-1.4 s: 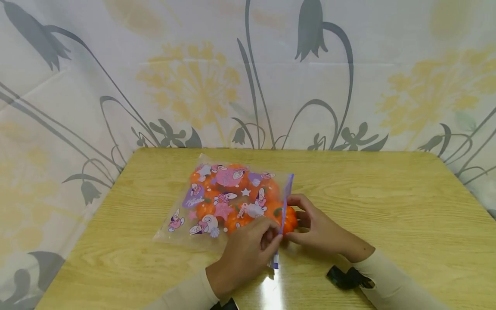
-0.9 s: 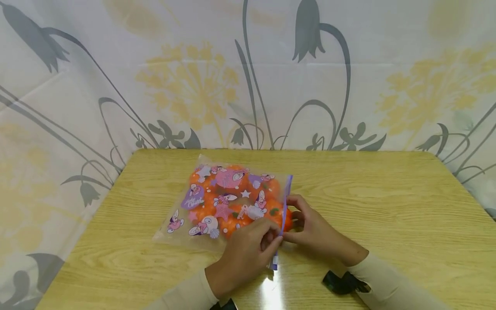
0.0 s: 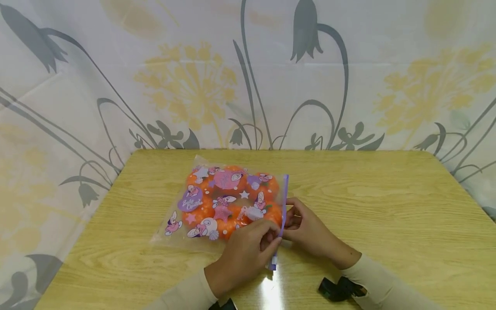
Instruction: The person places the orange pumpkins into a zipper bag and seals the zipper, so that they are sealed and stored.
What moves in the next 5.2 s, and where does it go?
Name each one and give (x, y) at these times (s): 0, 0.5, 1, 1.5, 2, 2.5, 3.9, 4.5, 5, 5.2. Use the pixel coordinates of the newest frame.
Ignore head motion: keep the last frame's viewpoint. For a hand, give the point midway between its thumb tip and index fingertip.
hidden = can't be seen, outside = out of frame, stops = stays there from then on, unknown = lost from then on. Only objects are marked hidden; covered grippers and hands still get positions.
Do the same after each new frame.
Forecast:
left hand: (282, 237) (281, 236) (280, 237) (271, 258) (271, 257) (271, 251) (274, 243) stops
right hand: (280, 217) (279, 220) (283, 219) (294, 222) (285, 246) (278, 250) (274, 243) (276, 240) stops

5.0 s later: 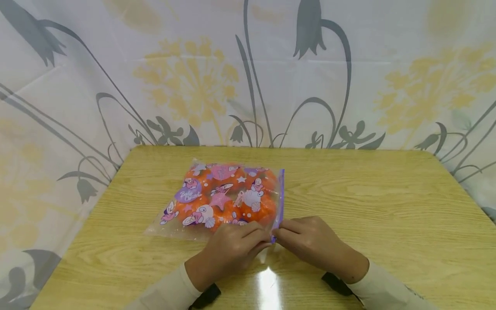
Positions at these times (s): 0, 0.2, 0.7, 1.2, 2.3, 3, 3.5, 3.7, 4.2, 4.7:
right hand: (275, 236) (275, 235) (276, 229) (279, 226) (283, 221) (280, 224) (279, 226) (281, 225) (281, 223) (284, 229)

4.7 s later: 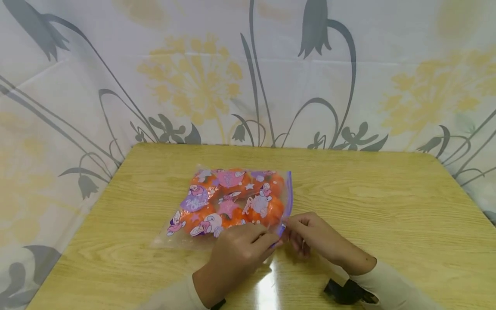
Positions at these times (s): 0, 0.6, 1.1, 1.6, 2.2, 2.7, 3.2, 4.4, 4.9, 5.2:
cartoon-printed zipper bag: (229, 203) (231, 204) (230, 207) (241, 211) (240, 211) (236, 208) (236, 207) (236, 206) (236, 206) (232, 207)
left hand: (282, 237) (284, 232) (287, 244) (293, 261) (291, 260) (287, 252) (287, 252) (285, 236) (283, 229) (280, 234)
right hand: (287, 230) (289, 223) (288, 224) (297, 207) (295, 199) (289, 190) (288, 187) (295, 190) (292, 192) (288, 193)

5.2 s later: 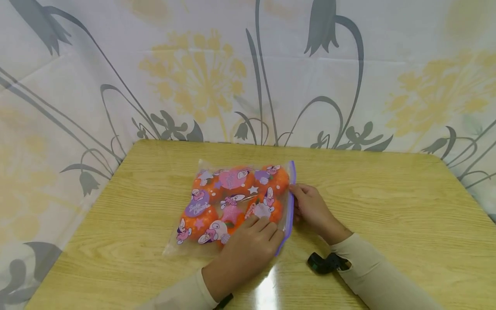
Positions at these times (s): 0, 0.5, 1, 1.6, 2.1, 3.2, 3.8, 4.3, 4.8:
left hand: (282, 233) (285, 231) (284, 232) (285, 238) (283, 237) (285, 236) (279, 220) (276, 214) (275, 222)
right hand: (291, 192) (285, 189) (286, 189) (283, 187) (283, 184) (283, 182) (285, 181) stops

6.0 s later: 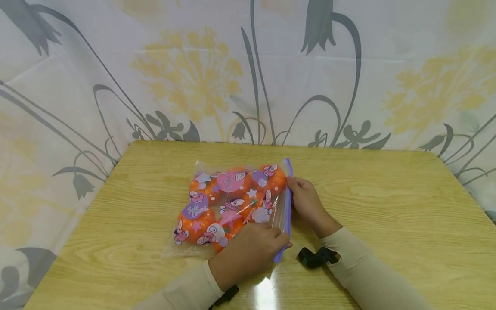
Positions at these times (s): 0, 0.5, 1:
right hand: (287, 182) (289, 181) (318, 169)

